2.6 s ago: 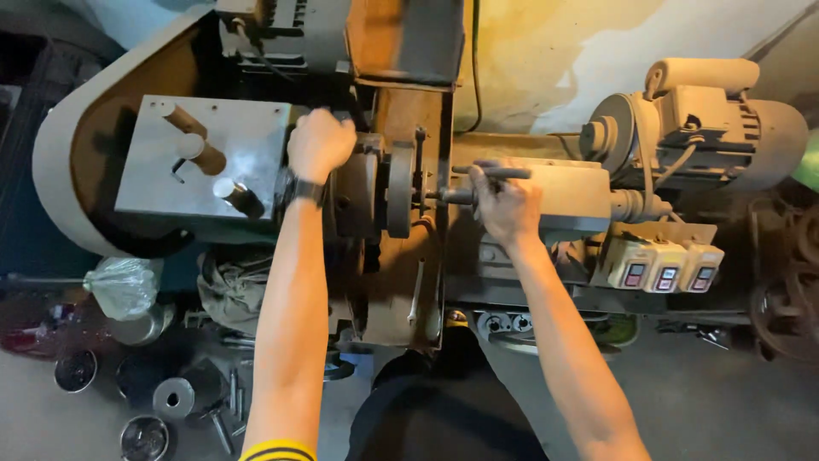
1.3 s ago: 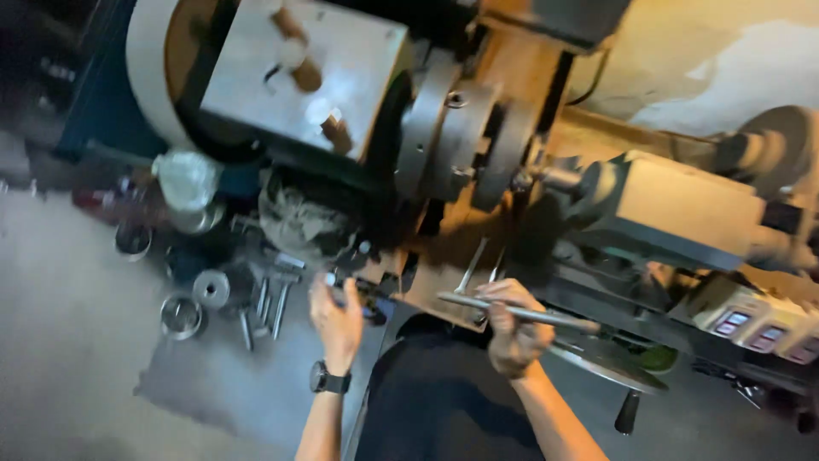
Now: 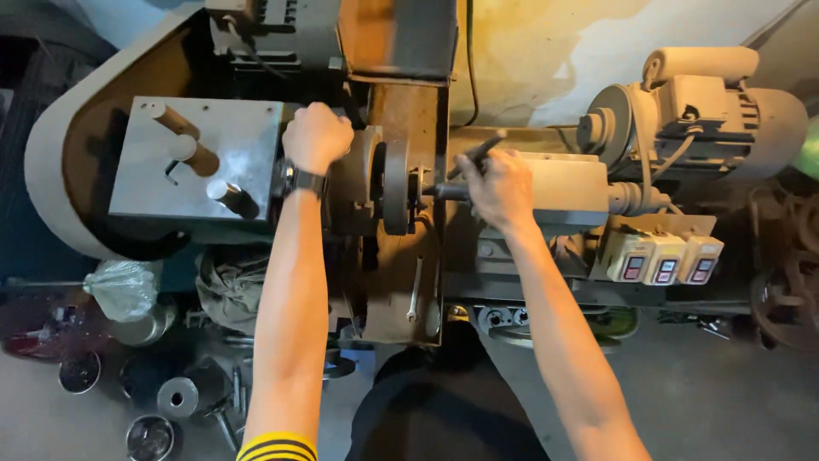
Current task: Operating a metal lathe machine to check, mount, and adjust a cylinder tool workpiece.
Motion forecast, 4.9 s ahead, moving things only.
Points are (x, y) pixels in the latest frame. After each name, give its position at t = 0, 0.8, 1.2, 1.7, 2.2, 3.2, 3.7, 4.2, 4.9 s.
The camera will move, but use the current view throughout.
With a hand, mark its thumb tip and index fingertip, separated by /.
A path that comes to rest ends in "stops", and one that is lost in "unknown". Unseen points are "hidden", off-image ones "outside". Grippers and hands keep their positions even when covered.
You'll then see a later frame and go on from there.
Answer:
long metal rod: (476, 154) (495, 153) (469, 270) (375, 330) (428, 308) (493, 147) (494, 144) (506, 108) (441, 92)
small metal handwheel with crank handle: (328, 366) (328, 366) (328, 366) (299, 368) (306, 366) (336, 344) stops
left hand: (347, 121)/(327, 126) (334, 176)/(311, 153) (330, 260)/(308, 243) (275, 365)/(256, 372) (254, 351)/(255, 366) (344, 249)/(320, 235) (337, 147)/(313, 123) (353, 150)/(329, 127) (354, 119)/(330, 129)
right hand: (465, 155)/(471, 158) (476, 148)/(479, 155) (456, 262)/(450, 264) (354, 336)/(354, 336) (406, 308)/(400, 305) (476, 142)/(480, 146) (480, 140)/(482, 142) (491, 106)/(481, 116) (430, 96)/(437, 114)

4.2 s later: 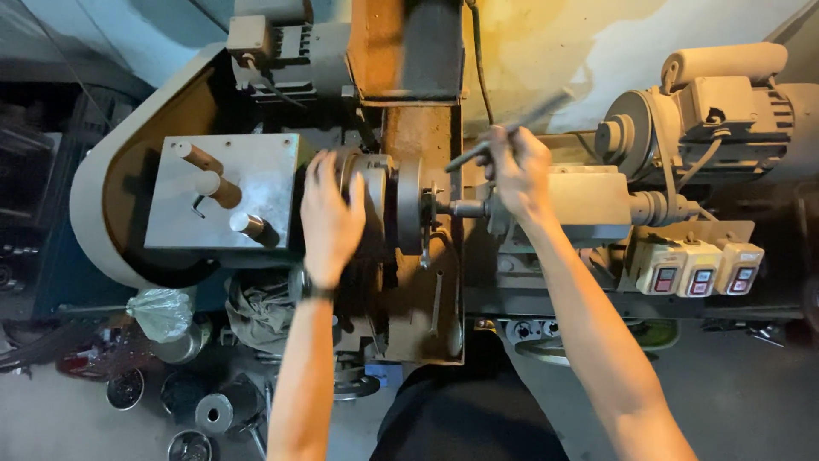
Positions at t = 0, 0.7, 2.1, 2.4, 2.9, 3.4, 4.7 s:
long metal rod: (509, 131) (443, 116) (507, 145) (478, 105) (430, 128) (512, 141) (501, 146)
left hand: (356, 181)/(332, 159) (358, 148)/(336, 159) (346, 160)/(325, 157) (348, 146)/(328, 155) (358, 146)/(336, 158) (347, 236)/(314, 215) (351, 143)/(328, 135)
right hand: (493, 130)/(484, 139) (432, 122)/(441, 138) (489, 143)/(493, 152) (471, 105)/(469, 118) (420, 130)/(434, 148) (496, 140)/(498, 147) (485, 147)/(490, 154)

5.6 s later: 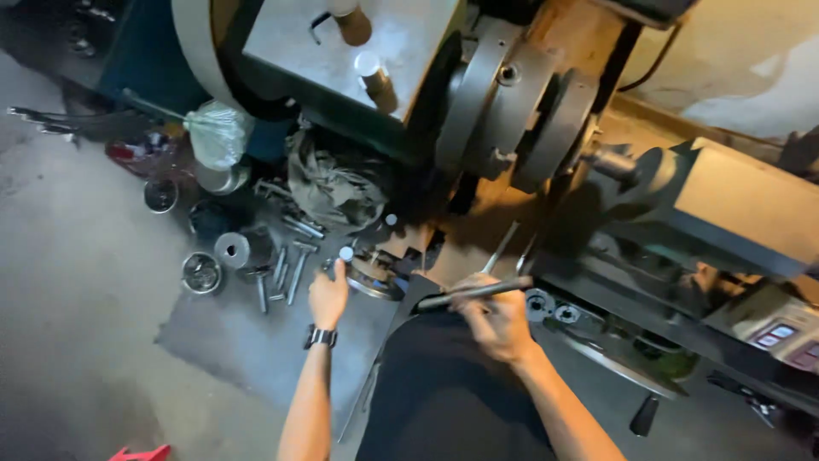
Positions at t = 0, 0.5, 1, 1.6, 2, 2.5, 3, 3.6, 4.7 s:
long metal rod: (475, 293) (500, 298) (739, 143) (742, 141) (742, 140) (737, 148) (760, 115) (688, 37) (788, 150)
round metal lathe chuck: (496, 105) (496, 105) (506, 118) (497, 113) (506, 117) (487, 118) (498, 122) (503, 120) (521, 107)
small metal handwheel with crank handle: (371, 282) (373, 287) (411, 295) stops
left hand: (338, 262)/(325, 273) (341, 258)/(330, 262) (539, 51)/(506, 46) (464, 191)/(447, 163) (536, 50)/(509, 24) (454, 203)/(434, 181) (527, 50)/(507, 40) (539, 43)/(502, 48) (520, 82)/(510, 49)
right hand: (470, 297)/(462, 299) (490, 300)/(479, 299) (720, 132)/(716, 138) (729, 126)/(720, 133) (729, 127)/(717, 135) (720, 133)/(713, 143) (744, 104)/(720, 111) (664, 43)/(653, 61) (768, 135)/(762, 139)

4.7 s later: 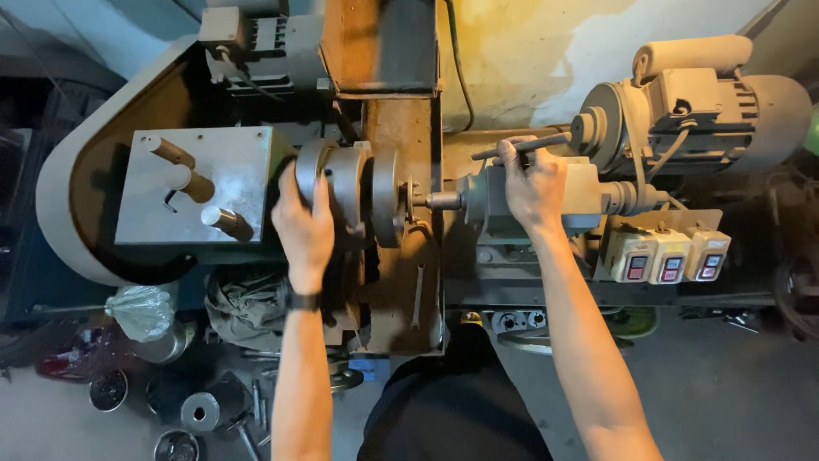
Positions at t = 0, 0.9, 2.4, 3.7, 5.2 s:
long metal rod: (521, 146) (402, 117) (519, 144) (394, 360) (522, 150)
round metal lathe chuck: (337, 195) (342, 203) (337, 201) (312, 202) (340, 199)
small metal handwheel with crank handle: (333, 380) (333, 380) (333, 380) (317, 387) (326, 382)
left hand: (321, 180)/(302, 161) (332, 144)/(305, 154) (322, 154)/(302, 153) (270, 380)/(276, 391) (337, 246)/(307, 229)
right hand: (502, 143)/(505, 145) (391, 119)/(406, 138) (498, 140)/(503, 146) (380, 369)/(378, 371) (502, 144)/(506, 147)

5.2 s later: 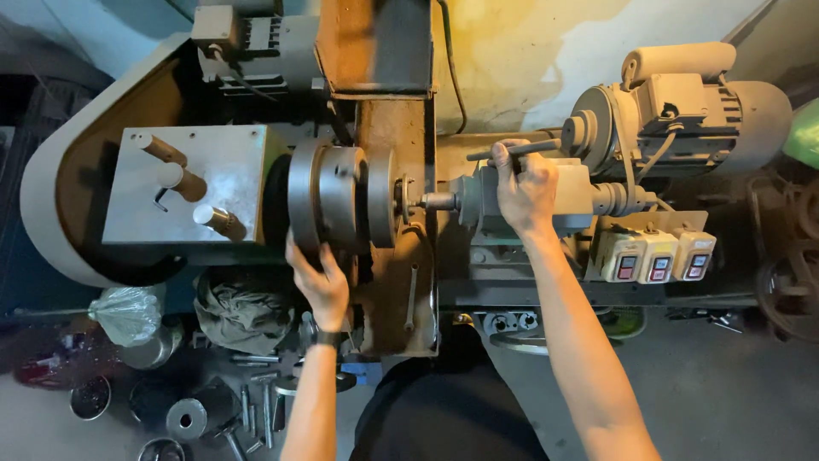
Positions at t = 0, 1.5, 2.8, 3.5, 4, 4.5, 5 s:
long metal rod: (513, 150) (507, 150) (393, 120) (507, 130) (501, 136) (501, 136) (392, 105)
left hand: (325, 245)/(294, 228) (306, 173)/(283, 157) (321, 138)/(302, 154) (312, 185)/(288, 171) (316, 174)/(291, 149) (311, 204)/(270, 178) (317, 137)/(294, 150)
right hand: (494, 144)/(497, 146) (490, 143)/(492, 144) (381, 120)/(402, 140) (490, 126)/(491, 127) (483, 133)/(487, 135) (482, 133)/(489, 137) (384, 105)/(401, 125)

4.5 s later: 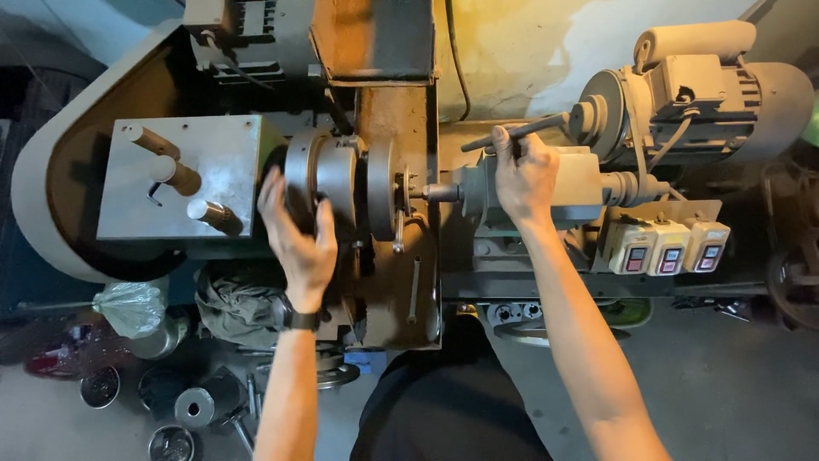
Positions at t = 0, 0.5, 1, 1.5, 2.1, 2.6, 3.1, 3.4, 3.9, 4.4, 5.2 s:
long metal rod: (514, 132) (403, 100) (511, 90) (505, 129) (512, 130) (469, 276) (384, 352) (518, 234) (518, 133) (515, 134) (523, 136)
small metal handwheel with crank handle: (325, 376) (325, 376) (325, 376) (325, 376) (325, 376) (306, 382) (310, 376) (320, 377) stops
left hand: (320, 202)/(279, 176) (325, 133)/(302, 146) (321, 138)/(299, 147) (331, 254)/(296, 243) (324, 236)/(295, 219) (261, 376)/(258, 391) (264, 374)/(272, 389) (255, 349)/(243, 344) (321, 127)/(303, 136) (334, 271)/(305, 258) (320, 175)/(277, 148)
right hand: (496, 129)/(502, 133) (394, 100)/(412, 121) (489, 86)/(487, 98) (487, 124)/(487, 130) (494, 124)/(493, 134) (467, 263)/(462, 270) (372, 360)/(371, 367) (497, 228)/(493, 235) (499, 131)/(502, 134) (496, 130)/(501, 133) (506, 131)/(508, 137)

